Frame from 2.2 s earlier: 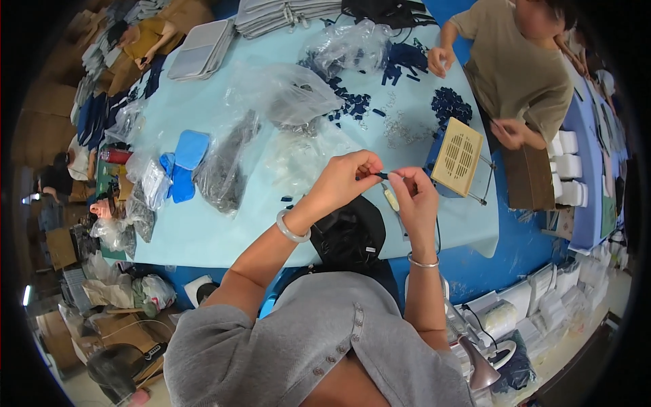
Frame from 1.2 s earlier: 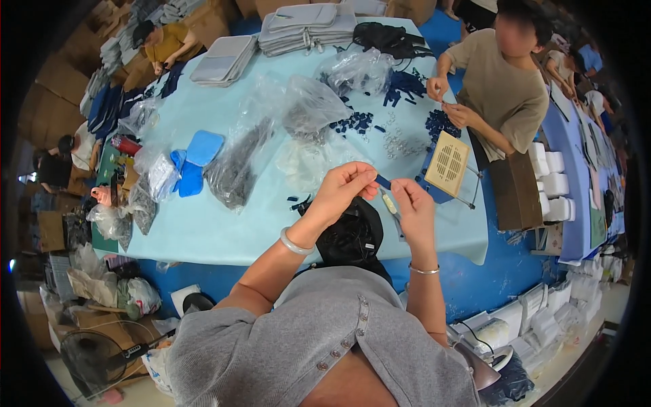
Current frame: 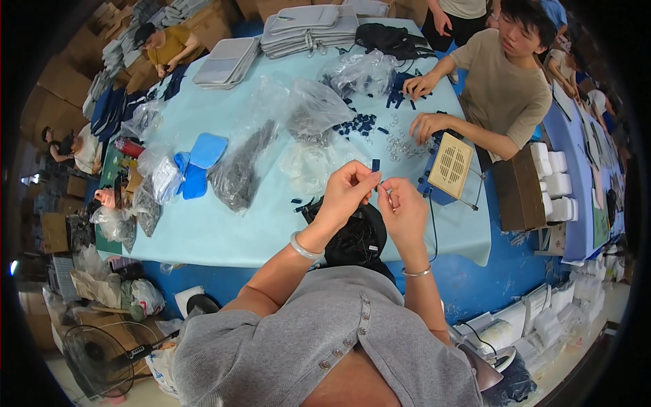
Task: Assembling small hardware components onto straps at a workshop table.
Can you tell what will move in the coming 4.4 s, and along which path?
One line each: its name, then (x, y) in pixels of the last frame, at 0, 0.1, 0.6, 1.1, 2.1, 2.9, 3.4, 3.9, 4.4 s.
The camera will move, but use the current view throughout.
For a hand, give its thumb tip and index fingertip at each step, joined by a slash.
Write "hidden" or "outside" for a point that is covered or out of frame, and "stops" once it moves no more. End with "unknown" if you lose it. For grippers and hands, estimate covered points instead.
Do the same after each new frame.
short navy strap: (375, 166) (376, 166) (376, 157) (380, 166) (388, 176) (398, 197) stops
small metal ring: hidden hidden hidden hidden (411, 193) (406, 191) (404, 199) (395, 201) (396, 197)
left hand: (378, 175)/(373, 180) (377, 174)/(372, 179) (378, 166)/(374, 171) (380, 173)/(379, 173) (378, 181)/(380, 178) (388, 200)/(391, 198) (387, 201)/(390, 201) (389, 201)/(392, 201) (384, 199)/(390, 193)
right hand: (382, 192)/(387, 191) (379, 192)/(385, 191) (391, 182)/(386, 186) (381, 186)/(385, 189) (418, 192)/(408, 182) (413, 194)/(410, 188) (406, 202)/(411, 194) (399, 207)/(406, 190) (401, 201)/(403, 195)

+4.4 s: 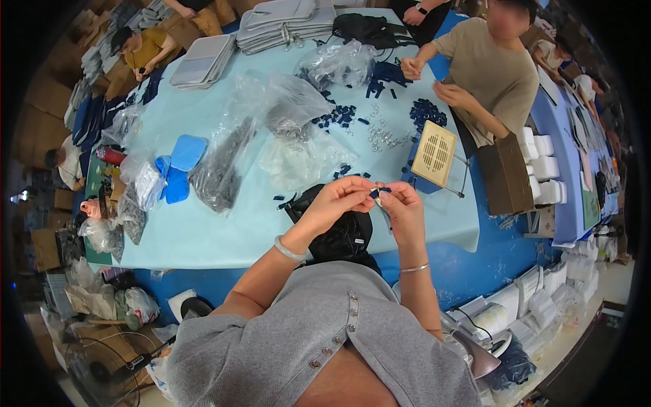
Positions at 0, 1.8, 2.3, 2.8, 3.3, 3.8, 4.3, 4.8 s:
short navy strap: (377, 192) (368, 200) (380, 203) (402, 212) (439, 218) (464, 206) hidden hidden
left hand: (366, 193)/(372, 186) (364, 199)/(362, 198) (373, 201)/(375, 202) (396, 211)/(396, 212) (436, 216)/(434, 215) (464, 202)/(460, 200) (452, 176)/(448, 173) (449, 175)/(447, 172)
right hand: (384, 193)/(386, 187) (376, 201)/(377, 199) (389, 202)/(383, 204) (406, 214)/(403, 216) (444, 220)/(440, 221) (470, 223)/(465, 218) (454, 247)/(452, 243) (449, 250)/(447, 246)

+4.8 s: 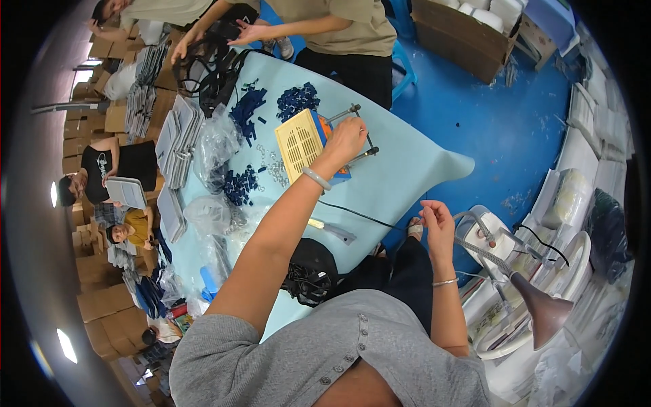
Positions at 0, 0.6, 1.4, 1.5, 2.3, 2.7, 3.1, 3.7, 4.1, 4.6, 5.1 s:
short navy strap: hidden hidden hidden hidden hidden hidden hidden (343, 180) (313, 202) (285, 222) (271, 238)
left hand: (364, 131)/(361, 129) (363, 132)/(360, 130) (365, 134)/(362, 131) (364, 134)/(362, 131) (364, 132)/(361, 130) (365, 132)/(363, 130) (362, 134)/(360, 132) (333, 176)/(339, 172) (302, 202)/(307, 199) (277, 225)/(284, 219) (264, 241)/(269, 238)

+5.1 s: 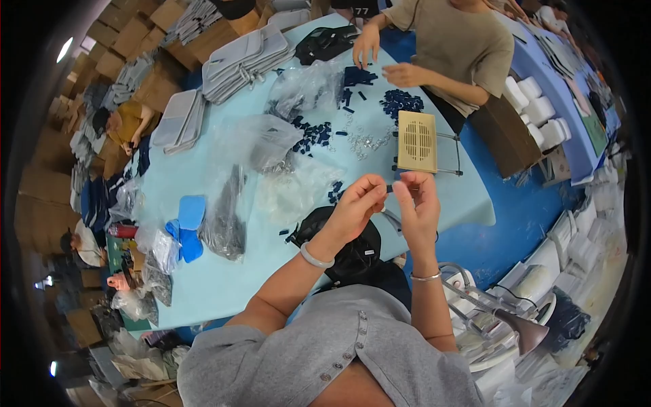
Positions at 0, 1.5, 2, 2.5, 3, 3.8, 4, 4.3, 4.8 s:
short navy strap: hidden hidden hidden (332, 143) (343, 158) (339, 177) (346, 182) (352, 191) (355, 196)
small metal ring: hidden hidden hidden hidden hidden (356, 175) (361, 179) (361, 187) (360, 193)
left hand: (381, 187)/(384, 188) (326, 149)/(323, 146) (324, 146)/(321, 147) (330, 145)/(330, 147) (340, 163)/(338, 157) (333, 178)/(338, 172) (337, 182)/(344, 178) (342, 189)/(350, 188) (346, 194)/(354, 194)
right hand: (402, 183)/(404, 179) (379, 222)/(381, 221) (381, 223)/(382, 223) (360, 167)/(360, 163) (354, 165)/(353, 162) (364, 174)/(363, 168) (365, 180)/(363, 173) (366, 185)/(363, 179) (363, 190)/(365, 184)

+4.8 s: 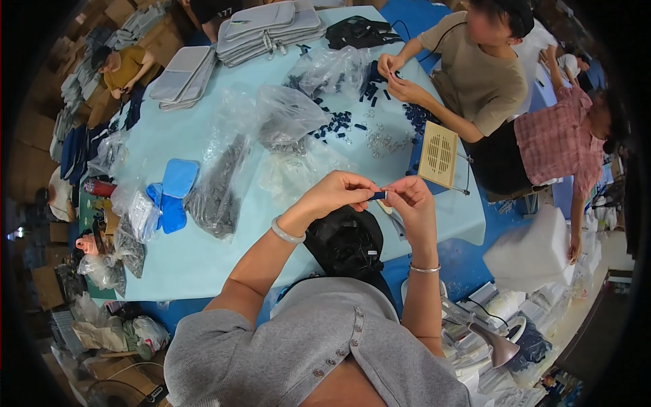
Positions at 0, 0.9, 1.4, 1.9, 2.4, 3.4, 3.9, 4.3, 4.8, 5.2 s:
short navy strap: (378, 195) (377, 200) (376, 200) (374, 204) (372, 199) (387, 200) (418, 205) (437, 202) (456, 192) hidden
left hand: (371, 192)/(377, 193) (371, 197)/(374, 196) (365, 197)/(375, 193) (366, 202)/(369, 199) (363, 200)/(365, 195) (381, 200)/(380, 197) (412, 206)/(413, 199) (434, 199)/(434, 200) (457, 188)/(453, 191) (459, 174)/(455, 170)
right hand: (391, 192)/(393, 187) (381, 206)/(382, 193) (385, 199)/(384, 194) (377, 203)/(376, 200) (377, 203)/(374, 200) (392, 205)/(392, 200) (422, 208)/(421, 207) (446, 209)/(443, 207) (461, 235)/(459, 234) (450, 252)/(448, 252)

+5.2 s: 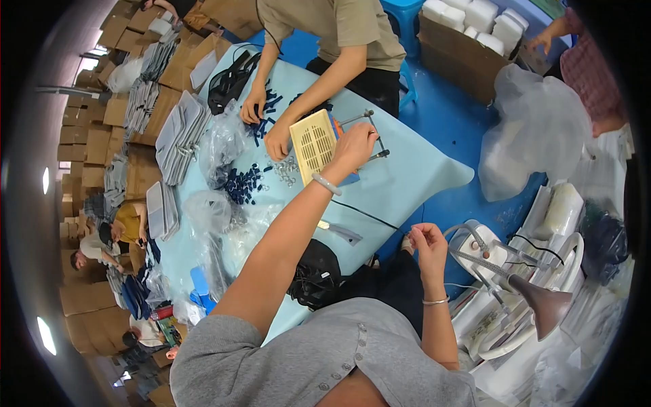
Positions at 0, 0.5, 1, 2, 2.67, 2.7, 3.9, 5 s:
left hand: (375, 135)/(371, 133) (377, 138)/(373, 135) (375, 139)/(372, 136) (376, 140)/(372, 137) (380, 148)/(384, 150) (379, 151)/(384, 152) (297, 210)/(306, 212) (287, 204)/(287, 205)
right hand: (415, 228)/(414, 228) (419, 227)/(418, 228) (419, 228)/(417, 229) (419, 230)/(418, 229) (409, 185)/(406, 185) (405, 180)/(403, 179) (312, 207)/(314, 206) (337, 236)/(336, 234)

